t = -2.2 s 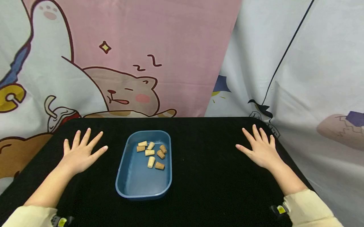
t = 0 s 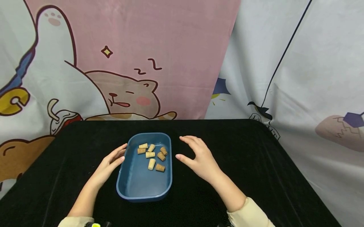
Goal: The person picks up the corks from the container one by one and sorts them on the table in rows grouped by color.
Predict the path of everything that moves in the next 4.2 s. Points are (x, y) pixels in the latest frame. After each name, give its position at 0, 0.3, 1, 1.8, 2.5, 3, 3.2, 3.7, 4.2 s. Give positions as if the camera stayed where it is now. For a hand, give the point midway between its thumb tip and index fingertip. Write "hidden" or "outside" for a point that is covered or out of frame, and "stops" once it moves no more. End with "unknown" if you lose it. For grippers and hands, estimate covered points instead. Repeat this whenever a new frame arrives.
light beige cork: (152, 164) (152, 164) (152, 164) (152, 164) (152, 163) (149, 162) (149, 160) (157, 150) (175, 145)
right hand: (181, 147) (170, 151) (153, 159) (153, 164) (154, 164) (152, 162) (152, 161) (161, 152) (179, 146)

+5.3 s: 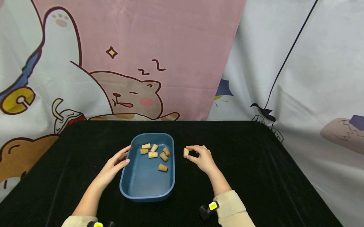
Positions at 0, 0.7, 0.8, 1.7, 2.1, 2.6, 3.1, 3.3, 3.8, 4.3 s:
light beige cork: (153, 154) (153, 154) (153, 154) (153, 154) (153, 154) (152, 155) (152, 154) (151, 151) (155, 145) (170, 144)
right hand: (190, 153) (191, 148) (189, 147) (159, 150) (155, 151) (155, 155) (154, 155) (154, 152) (158, 146) (174, 144)

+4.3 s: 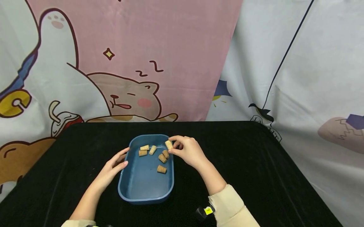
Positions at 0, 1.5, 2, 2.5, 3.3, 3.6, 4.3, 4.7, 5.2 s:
light beige cork: (169, 145) (194, 153) stops
right hand: (172, 146) (199, 154) (198, 154) (192, 147) (159, 144) (154, 145) (154, 147) stops

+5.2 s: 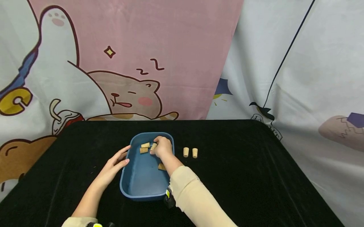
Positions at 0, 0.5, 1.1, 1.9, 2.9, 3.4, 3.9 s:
light beige cork: (154, 147) (153, 147) (152, 143) (160, 141) (201, 142) (205, 148) (204, 152)
right hand: (156, 147) (155, 148) (153, 143) (162, 141) (203, 142) (208, 147) (207, 151)

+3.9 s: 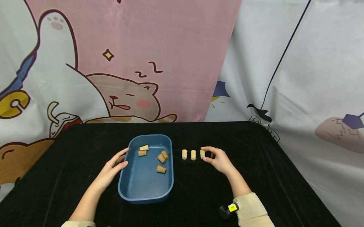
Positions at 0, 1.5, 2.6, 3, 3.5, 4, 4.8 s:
right hand: (206, 153) (199, 143) (151, 143) (148, 142) (149, 143) (148, 146) (150, 148)

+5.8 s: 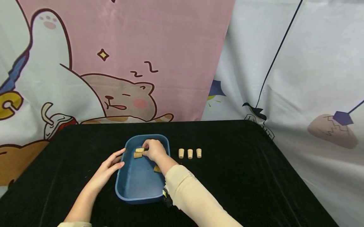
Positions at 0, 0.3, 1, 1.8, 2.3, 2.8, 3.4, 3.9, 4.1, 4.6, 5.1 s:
light beige cork: (140, 150) (140, 150) (137, 150) (142, 143) (161, 141) (183, 143) (201, 144) (206, 149) (206, 151) stops
right hand: (146, 151) (146, 151) (143, 149) (149, 141) (168, 137) (188, 139) (206, 140) (211, 145) (211, 147) (210, 149) (210, 149)

